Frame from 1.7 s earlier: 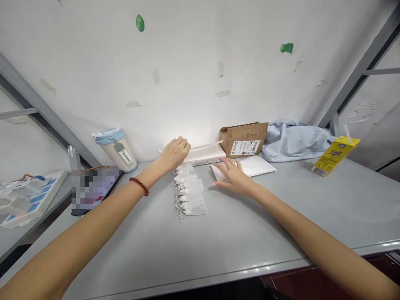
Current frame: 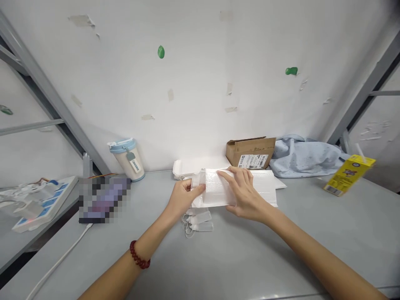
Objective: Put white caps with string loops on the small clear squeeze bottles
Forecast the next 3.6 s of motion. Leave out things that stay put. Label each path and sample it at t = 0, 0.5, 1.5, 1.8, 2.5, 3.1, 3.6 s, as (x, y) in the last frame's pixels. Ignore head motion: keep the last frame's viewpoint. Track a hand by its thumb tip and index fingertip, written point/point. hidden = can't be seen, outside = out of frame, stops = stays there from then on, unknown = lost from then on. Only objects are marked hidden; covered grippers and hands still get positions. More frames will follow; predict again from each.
white bubble mailer: (233, 187) (224, 186) (236, 181) (235, 182) (228, 183) (235, 178) (234, 178)
left hand: (207, 185)/(205, 191) (197, 184)/(198, 185) (183, 193)/(185, 195) (181, 186)/(182, 188) (186, 185)/(194, 178) (188, 197)/(178, 210) (184, 192)/(184, 198)
right hand: (229, 202)/(219, 173) (228, 196)/(219, 173) (231, 186)/(228, 171) (229, 188)/(226, 173) (226, 190)/(220, 174) (230, 183)/(228, 168) (229, 184)/(227, 168)

